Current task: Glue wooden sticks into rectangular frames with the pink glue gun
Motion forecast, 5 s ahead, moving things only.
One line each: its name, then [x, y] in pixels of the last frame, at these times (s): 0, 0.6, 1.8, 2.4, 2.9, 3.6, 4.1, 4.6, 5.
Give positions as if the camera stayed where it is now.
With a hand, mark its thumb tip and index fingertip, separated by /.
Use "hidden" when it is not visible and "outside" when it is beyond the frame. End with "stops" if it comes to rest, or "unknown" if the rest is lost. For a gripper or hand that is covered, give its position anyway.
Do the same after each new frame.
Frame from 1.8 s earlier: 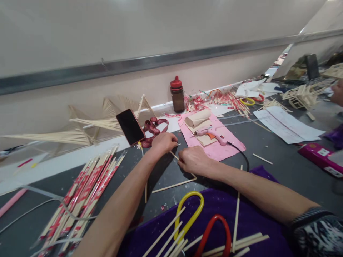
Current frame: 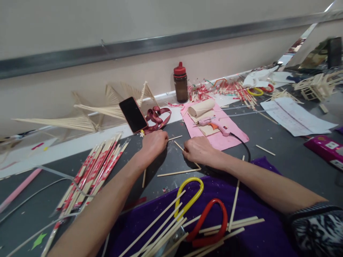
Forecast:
L-shaped pair of glued wooden sticks: [168, 140] [165, 142] [171, 139] [146, 183] [173, 138] [178, 138] [173, 138] [173, 136] [172, 135]
short wooden stick: [184, 151] [187, 150] [188, 146] [186, 146] [186, 145] [194, 158] [194, 159] [193, 159] [191, 152]
left hand: [166, 139]/[166, 141] [163, 142]/[161, 144] [169, 139]/[169, 138] [178, 133]/[177, 136] [175, 129]/[175, 131] [176, 137]/[176, 136] [171, 138]/[171, 138] [172, 136]/[170, 138] [170, 134]/[168, 137]
right hand: [185, 150]/[188, 151] [187, 150]/[190, 150] [188, 145]/[192, 147] [187, 144]/[191, 145] [187, 143]/[190, 144] [189, 144]/[189, 140] [189, 146]/[188, 141] [188, 146]/[187, 142] [190, 134]/[192, 135]

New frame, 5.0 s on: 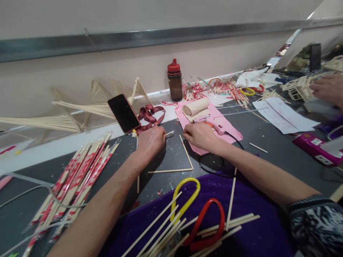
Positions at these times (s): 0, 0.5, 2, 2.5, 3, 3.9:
pink glue gun: [212, 124] [212, 124] [212, 124] [212, 124] [208, 121] [204, 104]
right hand: [186, 133]/[187, 135] [175, 138]/[173, 129] [195, 24]/[190, 27] [213, 106]/[214, 109] [212, 126]/[217, 127] [205, 115]/[211, 116]

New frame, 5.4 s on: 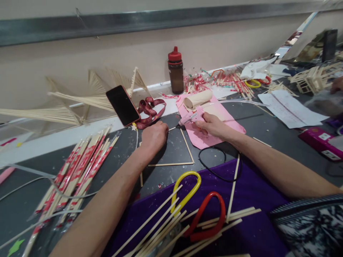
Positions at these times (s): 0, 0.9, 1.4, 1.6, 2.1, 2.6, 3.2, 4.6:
pink glue gun: [194, 117] [193, 118] [192, 117] [192, 118] [192, 117] [193, 117] [201, 105] [209, 115]
right hand: [196, 124]/[200, 124] [195, 124]/[200, 124] [195, 124]/[200, 125] [194, 124]/[199, 125] [194, 124]/[200, 125] [194, 124]/[199, 125] [203, 113]/[210, 114] [186, 136]/[189, 136]

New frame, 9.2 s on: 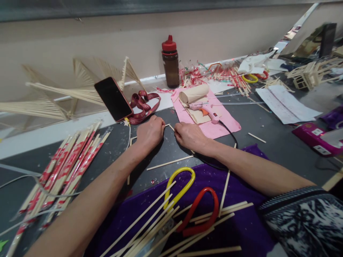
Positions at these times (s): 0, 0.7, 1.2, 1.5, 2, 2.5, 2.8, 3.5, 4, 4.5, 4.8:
right hand: [177, 132]/[177, 132] [177, 132]/[177, 132] [176, 132]/[176, 132] [177, 132]/[176, 133] [176, 132]/[175, 133] [175, 133]/[177, 132] [177, 125]/[174, 125] [175, 135]/[178, 132] [171, 123]/[171, 124] [176, 92]/[171, 92] [186, 111]/[180, 110]

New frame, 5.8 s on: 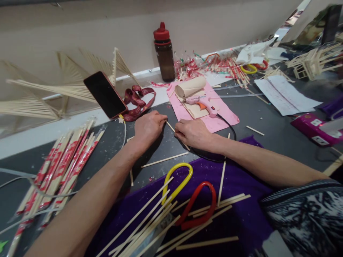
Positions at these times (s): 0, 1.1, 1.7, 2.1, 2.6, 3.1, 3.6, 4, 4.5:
L-shaped pair of glued wooden sticks: [131, 178] [147, 131] [147, 131] [149, 128] stops
short wooden stick: [165, 160] [165, 160] [165, 160] [165, 160] [178, 156] [178, 154] [178, 155] [178, 155] [174, 155]
left hand: [164, 120]/[166, 119] [151, 158]/[150, 156] [131, 163]/[132, 158] [132, 159]/[133, 153] [175, 160]/[173, 160] [177, 156]/[174, 158] [176, 156]/[174, 159] [177, 156]/[174, 158] [172, 155]/[169, 158]
right hand: [176, 134]/[179, 132] [191, 147]/[185, 144] [185, 149]/[182, 147] [185, 147]/[182, 147] [189, 147]/[182, 144] [188, 146]/[184, 146] [185, 148]/[183, 148] [184, 148]/[180, 148] [183, 154]/[178, 149]

